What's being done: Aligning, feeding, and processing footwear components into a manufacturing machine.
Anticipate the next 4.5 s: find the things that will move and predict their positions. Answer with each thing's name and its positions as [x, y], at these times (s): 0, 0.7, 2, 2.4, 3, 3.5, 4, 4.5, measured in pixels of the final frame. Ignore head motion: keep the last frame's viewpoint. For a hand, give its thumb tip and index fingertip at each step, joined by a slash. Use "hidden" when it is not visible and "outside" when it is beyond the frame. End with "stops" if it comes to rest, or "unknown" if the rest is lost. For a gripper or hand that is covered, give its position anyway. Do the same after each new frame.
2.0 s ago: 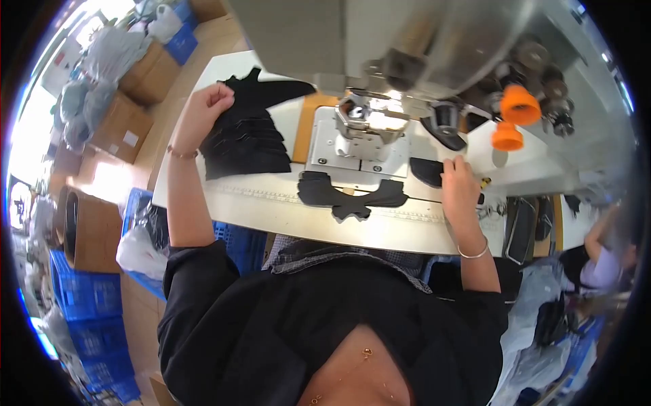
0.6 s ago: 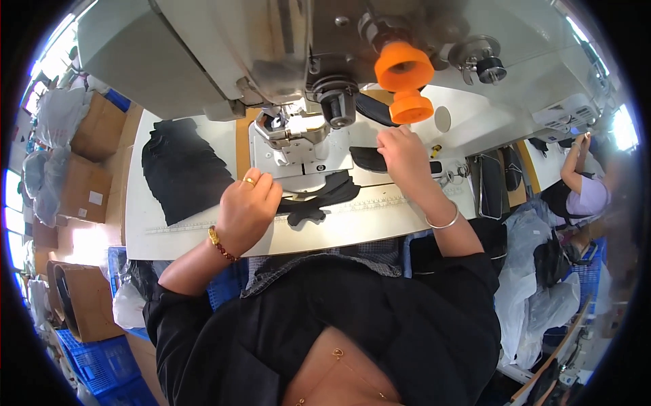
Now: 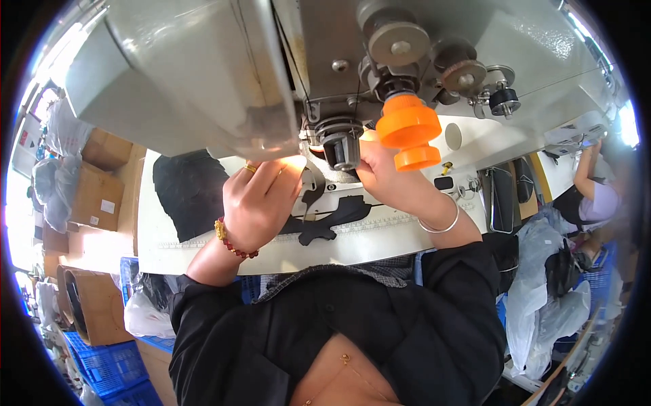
black winged shoe panel: [313, 183] [317, 193] [349, 198] [344, 196] [314, 203] [327, 200] [319, 196] [310, 193]
left hand: [288, 179]/[294, 166] [280, 175]/[280, 173] [303, 186]/[307, 177] [294, 178]/[298, 170] [274, 179]/[281, 158] [286, 191]/[299, 166] [286, 178]/[291, 168] [284, 183]/[295, 170]
right hand: [359, 162]/[359, 164] [361, 171]/[332, 162] [359, 156]/[345, 150] [353, 161]/[351, 156] [343, 181]/[344, 180] [349, 190]/[346, 185] [336, 184]/[322, 172] [332, 190]/[313, 172]

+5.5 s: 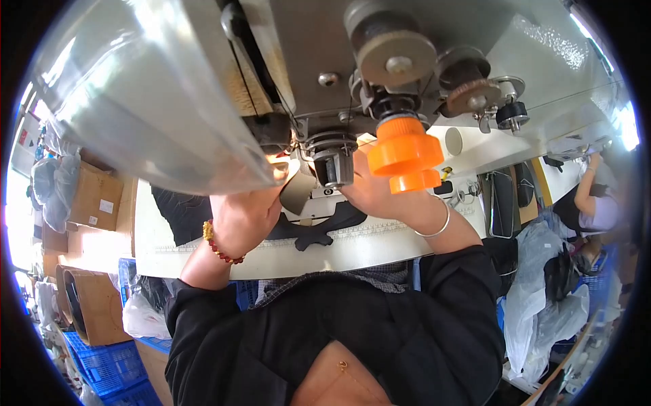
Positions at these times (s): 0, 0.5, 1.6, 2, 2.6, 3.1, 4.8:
black winged shoe panel: [298, 190] [304, 201] hidden hidden hidden [253, 150] [177, 148]
left hand: [272, 192]/[285, 178] [291, 204]/[300, 188] [287, 180]/[286, 169] [279, 183]/[276, 177] [281, 179]/[283, 169] [244, 141]/[244, 133] unknown
right hand: [341, 181]/[330, 165] [333, 182]/[316, 162] [328, 176]/[324, 173] [326, 181]/[327, 178] [332, 178]/[321, 163] [408, 155]/[414, 157] [401, 174]/[399, 162]

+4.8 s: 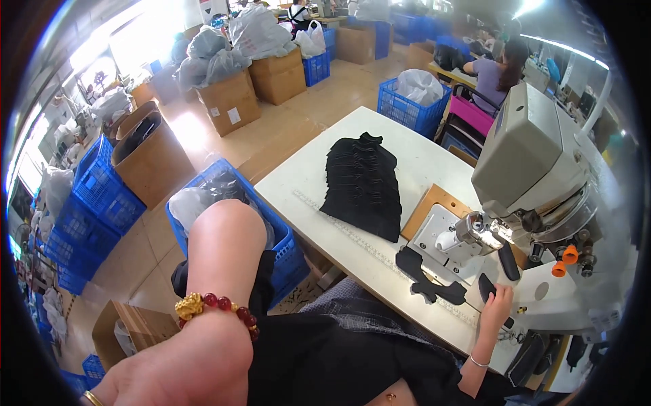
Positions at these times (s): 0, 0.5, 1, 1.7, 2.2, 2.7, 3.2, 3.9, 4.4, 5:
black winged shoe panel: [428, 286] [428, 286] [428, 286] [430, 288] [431, 285] [442, 280] [482, 260] [479, 262] stops
black rounded heel pad: [486, 288] [486, 288] [486, 288] [486, 288] [485, 292] [491, 291] [495, 259] [506, 267] stops
right hand: [491, 294]/[497, 285] [492, 296]/[497, 286] [487, 295]/[497, 287] [488, 297]/[496, 291] [485, 304]/[495, 293] [495, 296]/[499, 293] [497, 259]/[497, 260] [483, 262]/[487, 259] [482, 265]/[492, 272] [491, 261]/[496, 269]

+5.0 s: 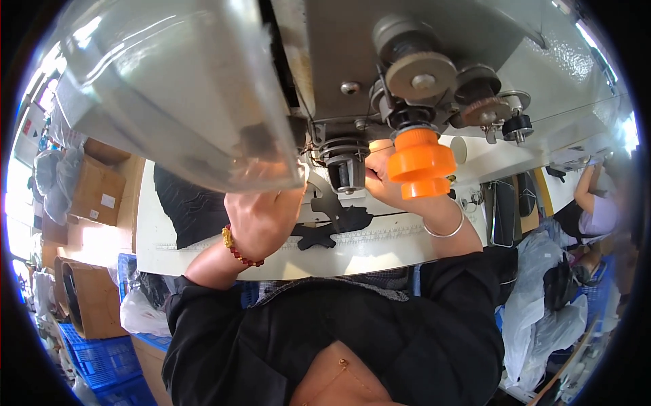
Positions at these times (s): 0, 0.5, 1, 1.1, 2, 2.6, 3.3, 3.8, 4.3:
black winged shoe panel: [328, 201] [344, 206] [325, 203] [324, 206] [326, 208] [289, 206] [311, 197] [300, 190] [311, 206]
left hand: [293, 189]/[295, 182] [302, 190]/[307, 181] [284, 191]/[288, 184] [281, 189]/[282, 185] [292, 191]/[297, 180] [279, 186]/[280, 171] [282, 192]/[283, 181] [277, 191]/[289, 176] [296, 203]/[309, 186]
right hand: [349, 175]/[368, 176] [354, 171]/[367, 170] [340, 192]/[337, 190] [339, 195]/[330, 189] [342, 196]/[331, 189] [340, 197]/[324, 179] [338, 197]/[324, 192] [342, 187]/[337, 176] [340, 182]/[325, 174]

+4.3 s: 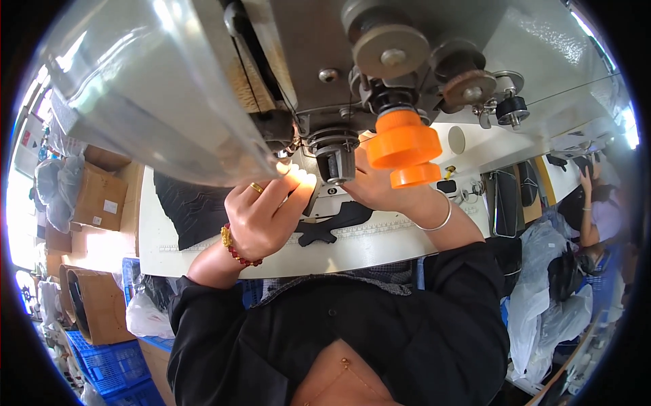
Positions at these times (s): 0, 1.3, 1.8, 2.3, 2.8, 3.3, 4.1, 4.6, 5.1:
black winged shoe panel: [309, 201] hidden hidden hidden [267, 145] [174, 156] stops
black winged shoe panel: [317, 229] [317, 229] [317, 229] [317, 229] [317, 229] [317, 229] [316, 228] [308, 195] [322, 197]
black rounded heel pad: hidden hidden hidden hidden [385, 171] [395, 169] [359, 185] [330, 162] [354, 159]
left hand: [294, 199]/[306, 181] [277, 182]/[279, 167] [279, 177]/[280, 166] [283, 171]/[278, 172] [237, 109]/[249, 98] [184, 224]/[183, 222] [282, 231]/[284, 227] [281, 187]/[291, 172] [303, 191]/[296, 185]
right hand: [338, 176]/[322, 169] [333, 182]/[330, 178] [332, 174]/[342, 173] [339, 177]/[341, 178] [396, 184]/[400, 173] [404, 184]/[410, 166] [368, 177]/[349, 164] [344, 160]/[346, 154] [352, 157]/[349, 147]

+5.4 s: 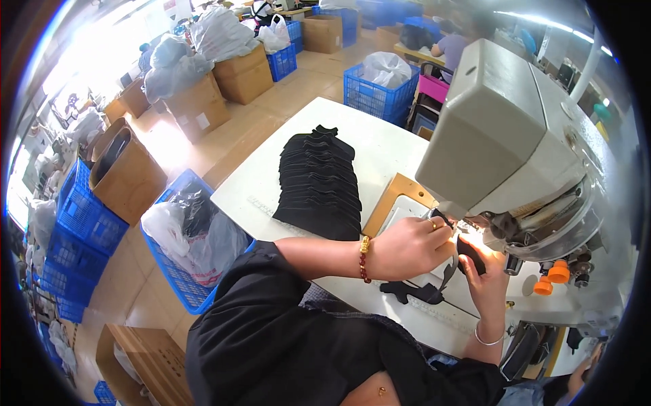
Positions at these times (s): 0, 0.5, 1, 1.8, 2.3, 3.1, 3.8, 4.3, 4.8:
black winged shoe panel: [451, 268] [452, 264] [446, 268] [450, 266] [453, 269] [449, 277] [442, 275] [442, 272] [436, 267]
black rounded heel pad: [470, 255] [460, 264] [472, 271] [476, 266] [473, 269] hidden hidden hidden hidden
left hand: [434, 254]/[438, 247] [435, 238]/[441, 238] [421, 245]/[428, 242] [427, 241]/[438, 240] [433, 252]/[445, 250] [423, 247]/[434, 243] [427, 249]/[439, 246] [425, 244]/[433, 238] [420, 234]/[430, 231]
right hand: [462, 257]/[468, 242] [463, 260]/[468, 250] [462, 267]/[457, 252] [453, 262]/[461, 259] [458, 262]/[464, 262] [456, 266]/[453, 261] [451, 275]/[452, 266] [448, 270]/[447, 259] [450, 267]/[455, 256]

